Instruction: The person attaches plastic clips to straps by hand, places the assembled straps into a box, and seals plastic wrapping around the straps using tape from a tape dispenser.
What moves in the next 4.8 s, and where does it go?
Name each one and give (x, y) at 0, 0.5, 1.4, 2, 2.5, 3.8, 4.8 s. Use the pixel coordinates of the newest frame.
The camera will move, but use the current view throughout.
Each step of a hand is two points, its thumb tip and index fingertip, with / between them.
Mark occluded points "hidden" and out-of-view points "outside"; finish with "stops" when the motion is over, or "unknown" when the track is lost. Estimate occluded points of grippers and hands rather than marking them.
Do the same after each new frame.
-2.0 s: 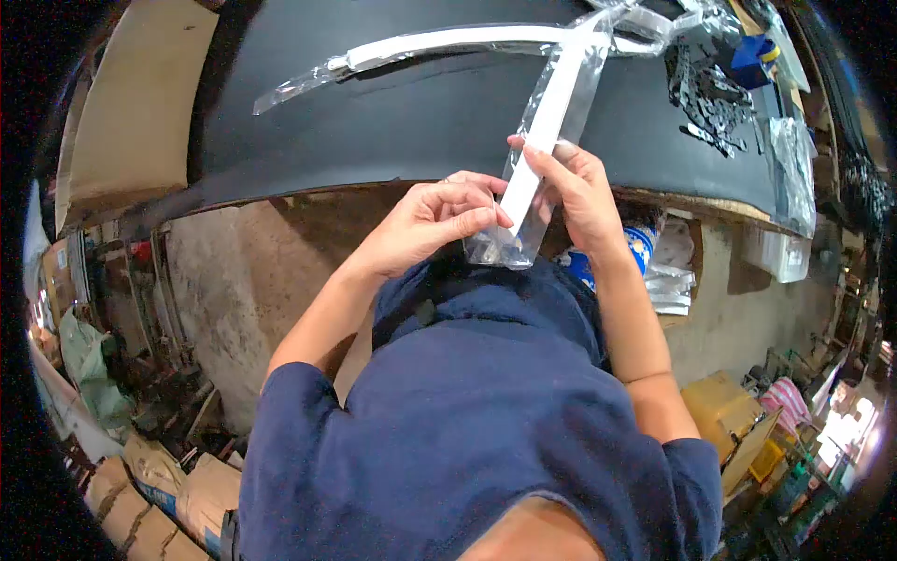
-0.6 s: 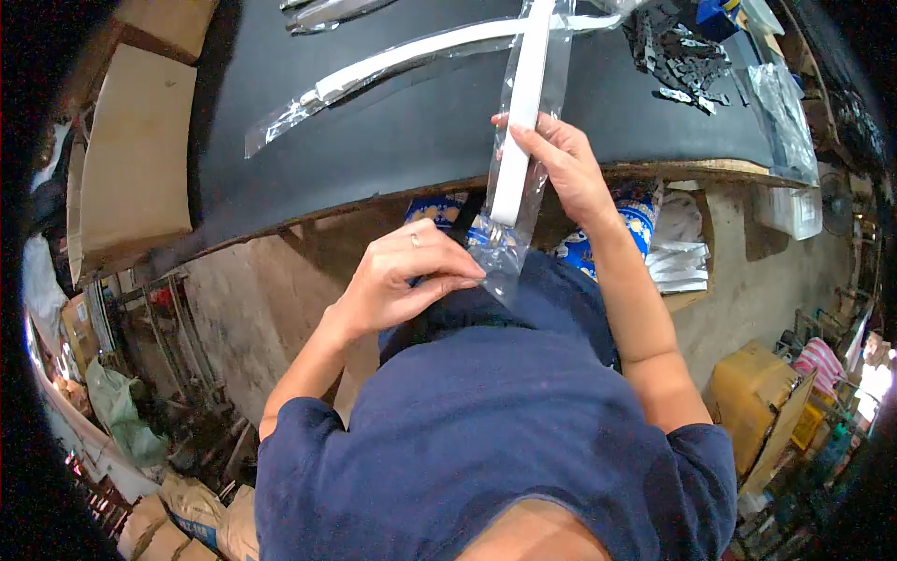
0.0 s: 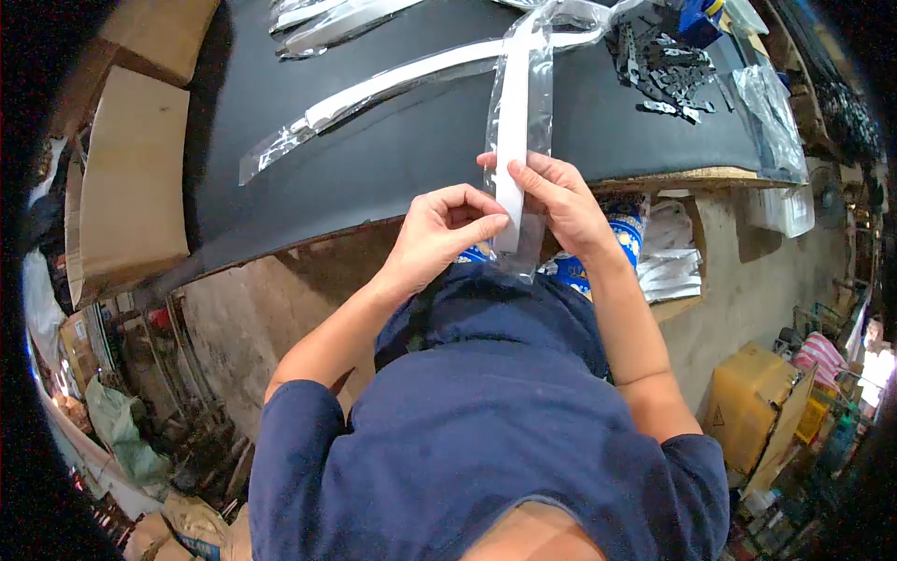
white strap in clear plastic sleeve: (514, 105) (514, 135) (505, 133) (522, 136) (528, 135) (478, 85) (481, 79)
left hand: (502, 222)/(499, 216) (499, 221)/(482, 182) (508, 212)/(500, 188) (526, 220)/(516, 199) (532, 246)/(534, 228) (449, 201)/(446, 197) (448, 211)/(446, 210)
right hand: (512, 166)/(487, 164) (518, 174)/(494, 167) (523, 250)/(529, 243) (533, 246)/(565, 199) (544, 241)/(571, 199) (658, 41)/(657, 44) (721, 25)/(718, 31)

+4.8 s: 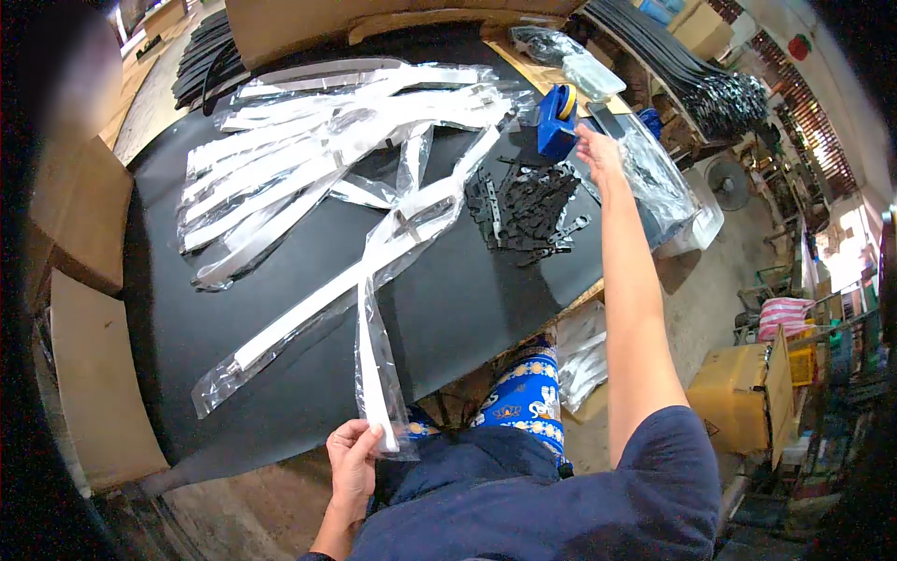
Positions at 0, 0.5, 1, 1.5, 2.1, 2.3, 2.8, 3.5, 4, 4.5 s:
white strap in clear plastic sleeve: (367, 302) (366, 301) (366, 304) (365, 303) (365, 306) (365, 308) (361, 354) (355, 366) (351, 366) (358, 357)
piece of clear tape: hidden hidden hidden hidden (567, 135) (561, 139) (390, 369) (371, 420) (374, 425) hidden
left hand: (376, 428)/(375, 426) (376, 429)/(373, 427) (376, 428)/(373, 428) (377, 428)/(373, 427) (377, 427)/(376, 426) (377, 427)/(377, 426) (377, 419)/(378, 413) stops
right hand: (575, 125)/(575, 131) (569, 137)/(564, 144) (571, 137)/(566, 144) (570, 139)/(564, 147) (561, 138)/(562, 141) (554, 137)/(556, 140) (412, 372)/(419, 368) (375, 422)/(387, 411) (375, 426)/(389, 405) (388, 427)/(359, 309)

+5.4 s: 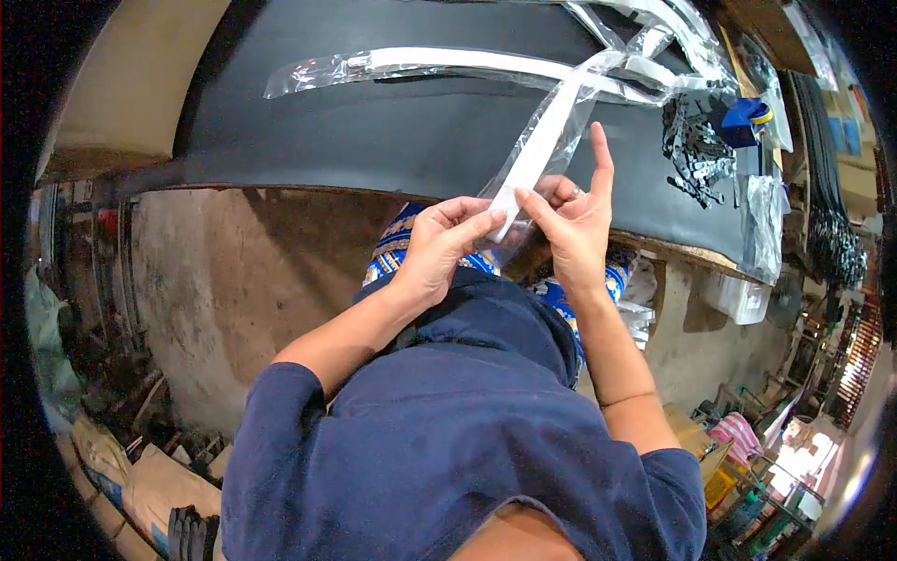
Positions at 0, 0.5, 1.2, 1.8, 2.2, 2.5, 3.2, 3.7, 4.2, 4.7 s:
white strap in clear plastic sleeve: (547, 133) (526, 147) (504, 199) (501, 207) (502, 206) (502, 203) (503, 196) (505, 189) (507, 181) (508, 162)
left hand: (496, 217)/(501, 210) (478, 210)/(481, 206) (480, 211)/(484, 207) (481, 214)/(484, 209) (476, 210)/(484, 207) (480, 210)/(484, 209) (476, 209)/(479, 213) (476, 210)/(478, 213) (477, 215)/(479, 217) (469, 214)/(470, 218)
right hand: (526, 192)/(598, 129) (558, 183)/(556, 164) (503, 197)/(503, 187) (496, 199)/(502, 181) (496, 199)/(496, 182) (494, 196)/(497, 181) (491, 194)/(491, 183) (501, 189)/(480, 161) (498, 186)/(491, 150) (501, 173)/(484, 128)

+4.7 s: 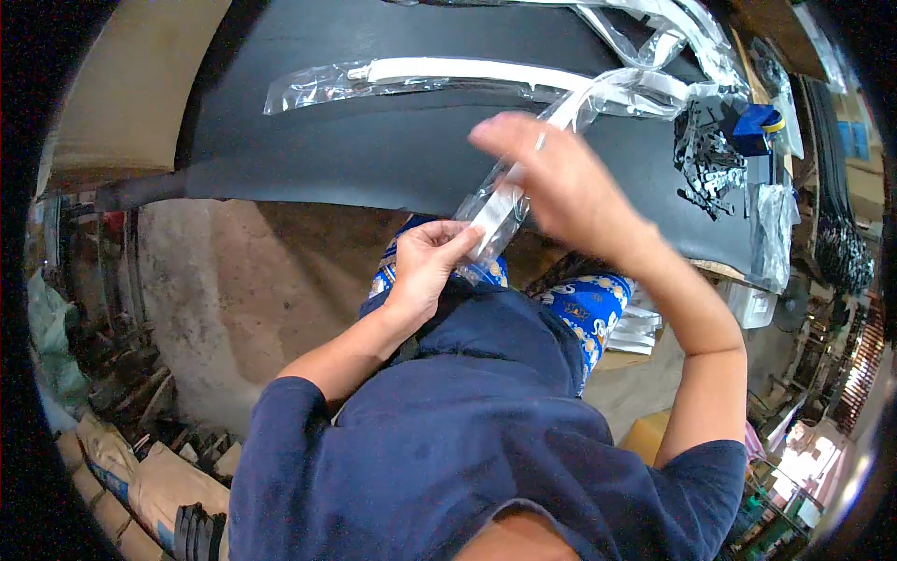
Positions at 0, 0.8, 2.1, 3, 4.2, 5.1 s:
white strap in clear plastic sleeve: (516, 175) (544, 141) (538, 141) (516, 143) (521, 34) (521, 34)
white strap in clear plastic sleeve: (479, 70) (479, 70) (479, 70) (479, 70) (513, 81) (504, 77)
left hand: (476, 230)/(477, 233) (475, 228)/(476, 230) (456, 222)/(468, 225) (442, 210)/(444, 203) (273, 76)/(256, 97) (320, 71)/(322, 77)
right hand: (508, 192)/(492, 146) (508, 261)/(493, 202) (504, 257)/(487, 208) (541, 217)/(531, 182) (342, 81)/(348, 51) (321, 105)/(329, 95)

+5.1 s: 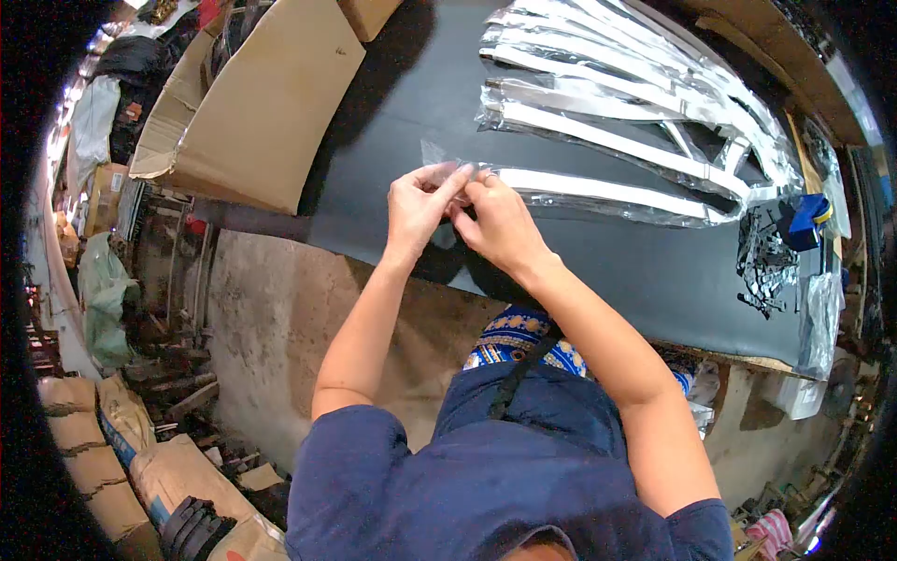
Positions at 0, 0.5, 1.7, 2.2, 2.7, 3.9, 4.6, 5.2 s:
white strap in clear plastic sleeve: (603, 189) (610, 191) (621, 194) (621, 195) (629, 195) stops
left hand: (464, 170)/(460, 173) (474, 164)/(468, 156) (511, 181)/(515, 171) (513, 189)/(522, 173) (516, 195)/(527, 170) stops
right hand: (463, 201)/(469, 193) (514, 223)/(516, 193) (542, 226)/(535, 184) (547, 228)/(539, 200) (547, 228)/(541, 203) (816, 223)/(813, 232) (815, 240)/(809, 242) (811, 242)/(804, 244)

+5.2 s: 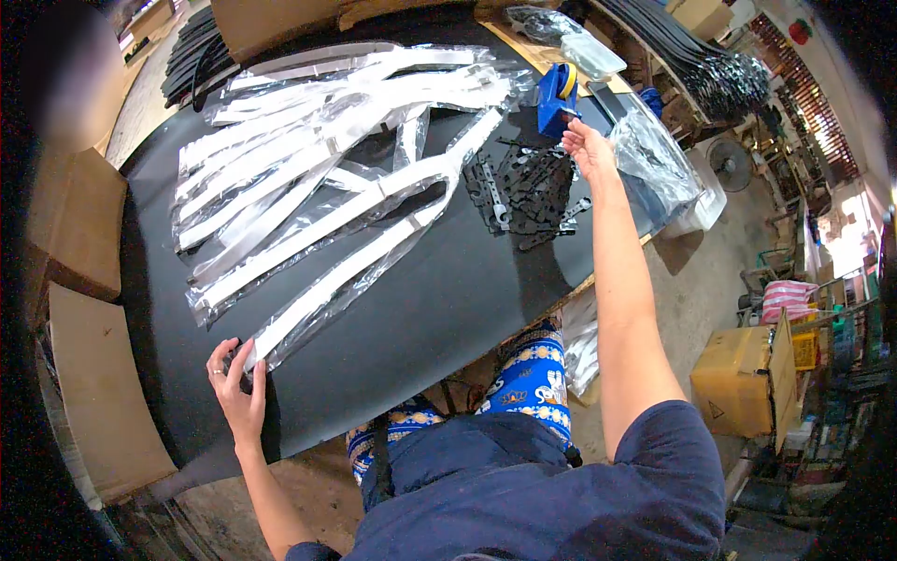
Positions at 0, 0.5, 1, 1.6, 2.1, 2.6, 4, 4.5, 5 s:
white strap in clear plastic sleeve: (343, 269) (343, 271) (299, 307) (286, 320) stops
piece of clear tape: (568, 118) (558, 127) (359, 223) (250, 348) stops
right hand: (572, 118)/(567, 125) (560, 122)/(558, 127) (365, 218)/(380, 219) (258, 353)/(268, 342) (258, 349)/(266, 340) (259, 348)/(265, 337) (260, 347)/(265, 338) (259, 351)/(268, 334) (257, 357)/(272, 333)

